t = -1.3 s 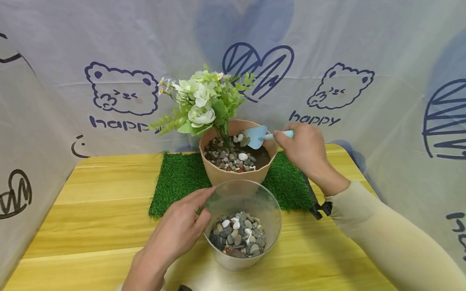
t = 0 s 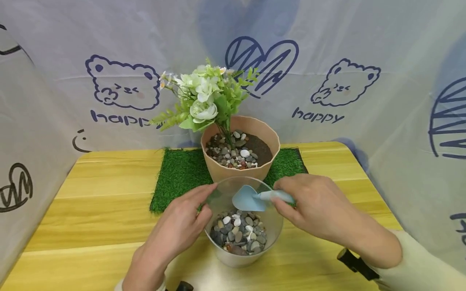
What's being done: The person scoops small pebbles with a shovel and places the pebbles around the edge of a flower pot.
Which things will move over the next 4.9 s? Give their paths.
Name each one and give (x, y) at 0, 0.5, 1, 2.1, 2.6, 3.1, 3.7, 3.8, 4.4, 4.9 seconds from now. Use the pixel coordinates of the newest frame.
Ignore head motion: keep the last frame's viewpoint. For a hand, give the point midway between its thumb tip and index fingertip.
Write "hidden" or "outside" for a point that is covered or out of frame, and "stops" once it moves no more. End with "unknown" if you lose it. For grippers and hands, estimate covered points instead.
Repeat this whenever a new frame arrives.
light blue toy shovel: (258, 197) (251, 203) (249, 211) (241, 225) (240, 226) (241, 227) (242, 226) (243, 225) (249, 227) (252, 223)
right hand: (272, 195) (263, 208) (261, 207) (247, 215) (245, 216) (248, 214) (254, 212) (255, 211) (266, 210) (274, 205)

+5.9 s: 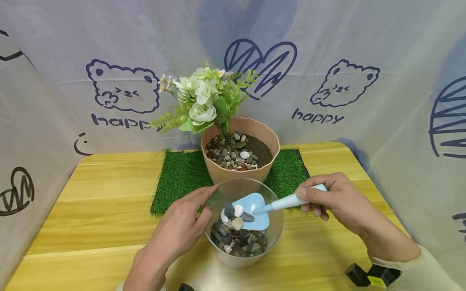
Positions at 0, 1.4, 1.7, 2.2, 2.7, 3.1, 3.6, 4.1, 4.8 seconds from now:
light blue toy shovel: (266, 209) (274, 134) (275, 143) (255, 201) (243, 210) (242, 216) (241, 222) stops
scoop of small pebbles: (237, 216) (249, 145) hidden hidden hidden hidden hidden hidden hidden
right hand: (293, 191) (287, 136) (294, 142) (272, 195) (254, 209) (251, 215) (248, 216) stops

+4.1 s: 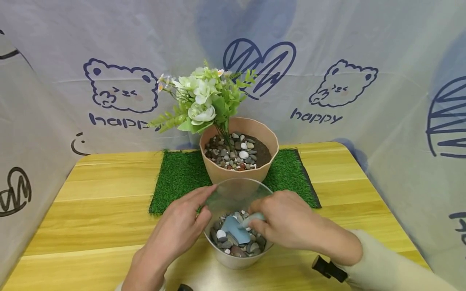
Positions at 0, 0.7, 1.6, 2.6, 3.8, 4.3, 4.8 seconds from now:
light blue toy shovel: (240, 226) (240, 225) (240, 226) (246, 224) (252, 221) (260, 215) (272, 203)
scoop of small pebbles: (225, 238) (223, 236) (222, 237) (222, 235) (222, 230) (230, 222) (240, 208)
right hand: (246, 216) (246, 214) (251, 213) (266, 209) (276, 204) (284, 198) (299, 188)

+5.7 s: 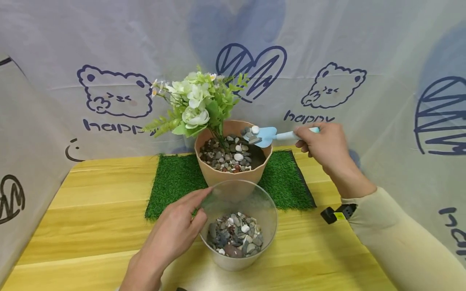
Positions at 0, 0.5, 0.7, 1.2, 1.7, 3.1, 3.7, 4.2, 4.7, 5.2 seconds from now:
light blue toy shovel: (276, 136) (272, 135) (271, 135) (271, 136) (254, 200) (238, 215) (234, 225) (236, 232) (240, 233) (246, 230)
scoop of small pebbles: (251, 134) (253, 141) (253, 145) hidden hidden hidden hidden hidden hidden hidden
right hand: (292, 133) (284, 132) (283, 135) (285, 142) (269, 196) (247, 209) (241, 216) (243, 220) (253, 218) (263, 215)

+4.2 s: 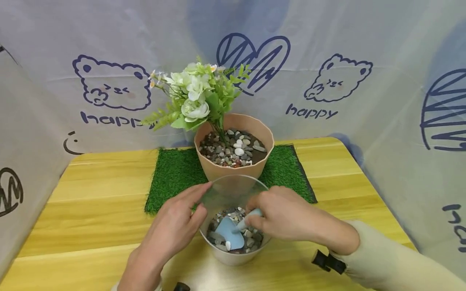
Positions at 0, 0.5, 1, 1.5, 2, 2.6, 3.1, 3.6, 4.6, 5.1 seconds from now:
light blue toy shovel: (237, 228) (241, 229) (246, 226) (255, 223) (261, 213) (287, 148) (282, 135) (285, 133) (289, 130) (288, 129)
scoop of small pebbles: hidden (220, 240) (219, 236) (221, 231) (231, 218) (254, 143) (255, 129) (258, 128) (265, 130) (271, 134)
right hand: (243, 217) (253, 214) (264, 212) (275, 208) (287, 198) (312, 145) (303, 131) (304, 129) (303, 127) (301, 126)

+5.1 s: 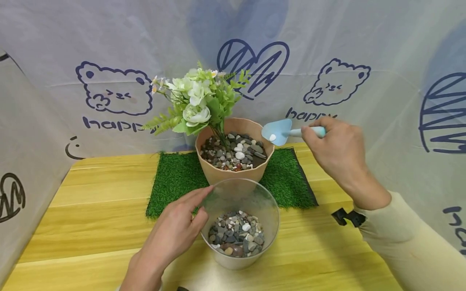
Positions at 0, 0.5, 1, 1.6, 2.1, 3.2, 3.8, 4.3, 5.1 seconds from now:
light blue toy shovel: (288, 132) (281, 132) (274, 160) (241, 211) (238, 217) (244, 233) (247, 229) (250, 226) (267, 195)
large reddish-brown pebble with small gray pebble: hidden hidden hidden (232, 248) (232, 248) (229, 248) (228, 246) (224, 244) (236, 204)
right hand: (301, 130) (295, 134) (297, 157) (252, 203) (249, 209) (252, 215) (259, 209) (267, 204) (293, 176)

